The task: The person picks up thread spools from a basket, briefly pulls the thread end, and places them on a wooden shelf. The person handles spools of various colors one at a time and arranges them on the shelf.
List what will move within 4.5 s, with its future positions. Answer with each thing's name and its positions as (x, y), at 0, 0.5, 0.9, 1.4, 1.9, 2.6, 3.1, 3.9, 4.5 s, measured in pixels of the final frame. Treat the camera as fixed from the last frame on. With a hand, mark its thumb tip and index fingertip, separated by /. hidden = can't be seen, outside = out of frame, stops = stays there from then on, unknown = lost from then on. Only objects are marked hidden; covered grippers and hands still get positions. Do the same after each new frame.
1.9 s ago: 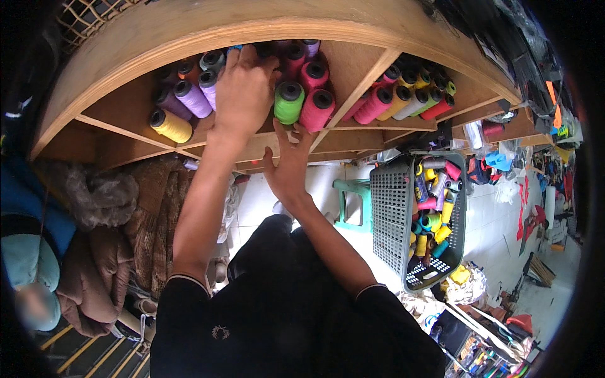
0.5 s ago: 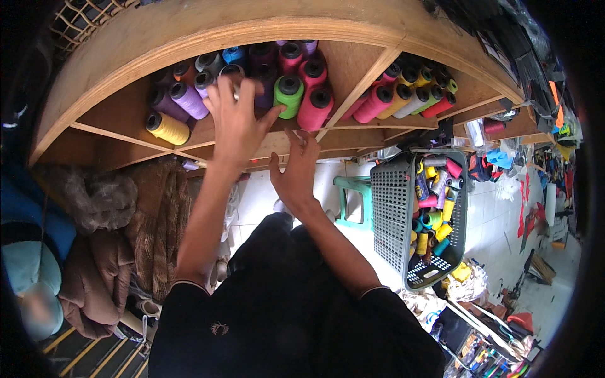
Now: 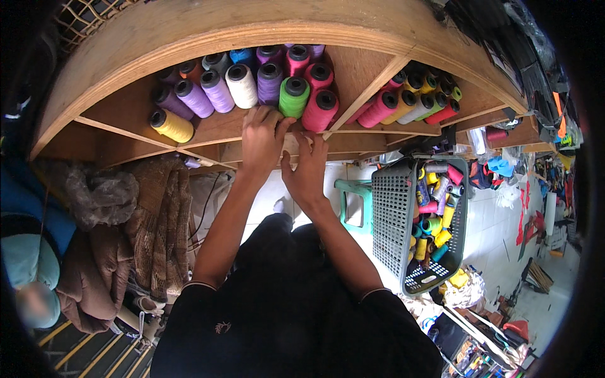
wrapped grey thread spool with yellow label: hidden hidden hidden (409, 259) (409, 259) (409, 259) (409, 259) (443, 243) (431, 248)
left hand: (291, 121)/(282, 120) (289, 158)/(287, 160) (359, 200)/(366, 190) (295, 223)/(297, 207) (256, 247)/(248, 240) (267, 250)/(260, 244) (265, 255)/(259, 249) (266, 260)/(262, 255) (284, 247)/(282, 245)
right hand: (290, 155)/(297, 133) (298, 189)/(302, 169) (358, 195)/(342, 187) (411, 240)/(406, 235) (405, 219)/(407, 220) (427, 248)/(428, 250) (413, 251)/(416, 249) (415, 248)/(425, 241) (422, 244)/(428, 243)

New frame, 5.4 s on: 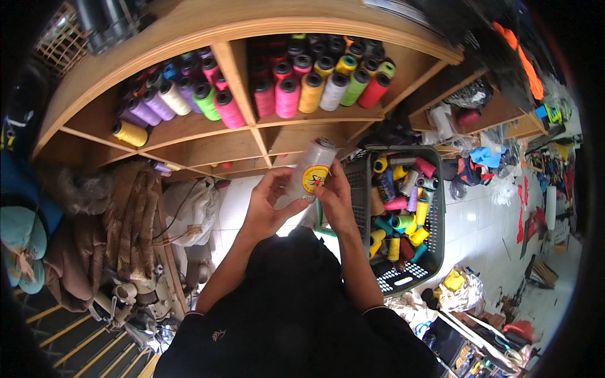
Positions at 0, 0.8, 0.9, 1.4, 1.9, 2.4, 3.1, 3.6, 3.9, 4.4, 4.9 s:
wrapped grey thread spool with yellow label: (313, 170) (183, 146) (168, 139) (147, 129) stops
wrapped maroon thread spool with yellow label: hidden hidden hidden hidden hidden hidden hidden hidden hidden (423, 255) (379, 183)
left hand: (306, 203)/(297, 171) (199, 175)/(181, 155) (182, 170)/(166, 153) (151, 157)/(148, 140) (147, 170)/(156, 159) (265, 198)/(277, 169) (210, 234)/(205, 236) (240, 232)/(236, 230) (245, 234)/(242, 231) (286, 209)/(282, 208) (358, 206)/(352, 178)
right hand: (313, 188)/(319, 154) (185, 169)/(198, 132) (173, 158)/(184, 127) (158, 141)/(161, 115) (155, 171)/(155, 149) (290, 178)/(274, 174) (376, 255)/(383, 259) (377, 248)/(384, 245) (392, 259)/(398, 260) (420, 269)/(429, 254) (391, 194)/(403, 155)

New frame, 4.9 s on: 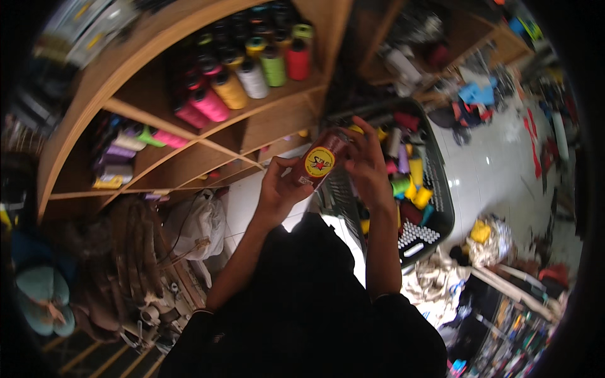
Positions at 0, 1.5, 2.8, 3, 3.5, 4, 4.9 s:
wrapped maroon thread spool with yellow label: (320, 160) (130, 160) (125, 161) stops
left hand: (312, 189)/(298, 161) (150, 187)/(137, 178) (242, 216)/(238, 199) (210, 238)/(210, 238) (212, 241)/(213, 242) (214, 253)/(215, 254) (224, 250)/(224, 251)
right hand: (344, 168)/(353, 119) (143, 171)/(144, 146) (257, 184)/(251, 189) (297, 193)/(296, 190) (403, 216)/(410, 226) (392, 211)/(395, 212) (404, 207)/(409, 215)

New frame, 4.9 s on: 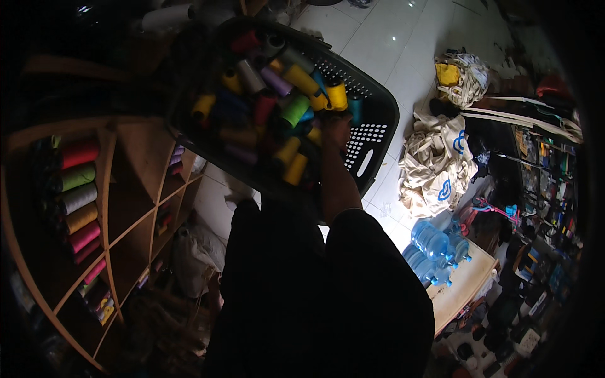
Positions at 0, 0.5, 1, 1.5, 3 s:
wrapped golden-brown thread spool: hidden (321, 136) (186, 198) (154, 234) (100, 277)
left hand: (217, 274)/(220, 273) (200, 207)/(202, 196) (189, 221)/(185, 196) (174, 251)/(155, 230) (116, 287)/(106, 287)
right hand: (332, 115)/(344, 118) (345, 137)/(339, 113) (190, 187)/(161, 158) (154, 227)/(126, 209) (111, 283)/(96, 269)

